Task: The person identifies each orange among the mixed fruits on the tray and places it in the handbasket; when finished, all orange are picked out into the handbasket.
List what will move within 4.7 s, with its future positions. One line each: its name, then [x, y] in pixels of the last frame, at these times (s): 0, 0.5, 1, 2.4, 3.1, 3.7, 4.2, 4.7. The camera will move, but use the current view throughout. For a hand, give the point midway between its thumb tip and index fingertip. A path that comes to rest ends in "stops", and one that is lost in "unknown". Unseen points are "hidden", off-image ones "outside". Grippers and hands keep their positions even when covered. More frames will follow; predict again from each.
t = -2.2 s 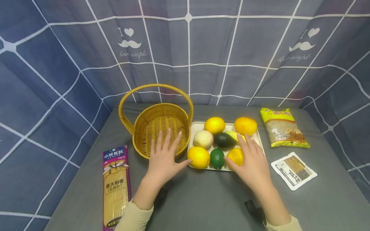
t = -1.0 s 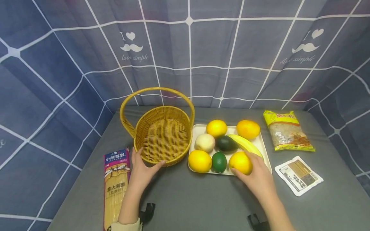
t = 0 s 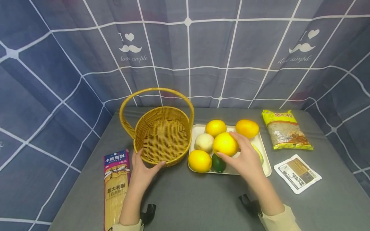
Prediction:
orange: [225, 145] [185, 139] [164, 137] [160, 146] [159, 147] [161, 149] stops
right hand: [224, 145] [182, 138] [160, 135] [154, 146] [154, 145] [154, 139] [173, 126] [230, 108]

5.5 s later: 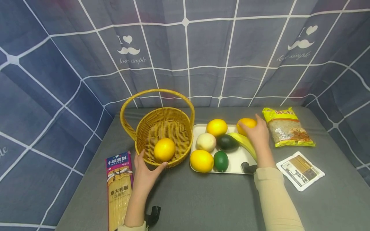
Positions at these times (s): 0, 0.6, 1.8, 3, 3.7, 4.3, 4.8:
orange: [246, 126] [247, 126] [239, 115] [182, 128] [171, 127] stops
right hand: [250, 117] [249, 120] [240, 109] [178, 123] [167, 122] stops

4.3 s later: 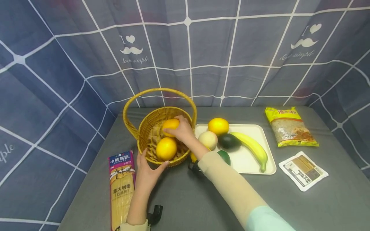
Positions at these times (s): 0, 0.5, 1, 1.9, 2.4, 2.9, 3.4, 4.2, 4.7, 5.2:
right hand: [168, 123] [168, 124] [168, 121] [169, 117] [184, 113] [221, 107] [223, 114] unknown

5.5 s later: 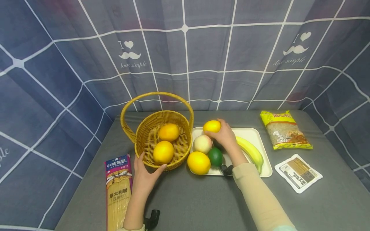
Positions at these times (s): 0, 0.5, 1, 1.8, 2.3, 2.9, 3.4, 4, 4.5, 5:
orange: [212, 128] [215, 127] [216, 122] [193, 126] [163, 138] [150, 140] [146, 140] [145, 140] [150, 140] [151, 137]
right hand: [211, 126] [215, 123] [216, 118] [192, 122] [161, 136] [147, 137] [143, 137] stops

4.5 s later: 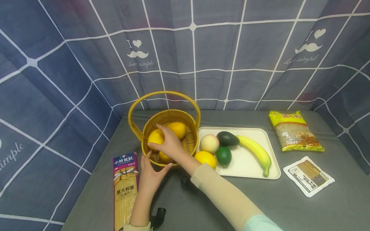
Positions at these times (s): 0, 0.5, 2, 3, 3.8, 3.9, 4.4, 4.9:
orange: [206, 160] [206, 160] [206, 160] [204, 162] [205, 162] [205, 162] [205, 160] [197, 147]
right hand: [150, 135] [150, 133] [207, 156] [204, 163] [204, 163] [204, 163] [205, 162] [197, 148]

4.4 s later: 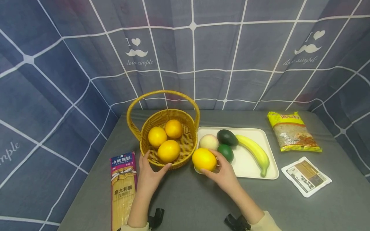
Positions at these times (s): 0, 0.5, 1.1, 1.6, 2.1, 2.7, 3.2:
orange: [204, 160] [196, 147] [182, 139] stops
right hand: [204, 162] [197, 148] [180, 138] [178, 137] stops

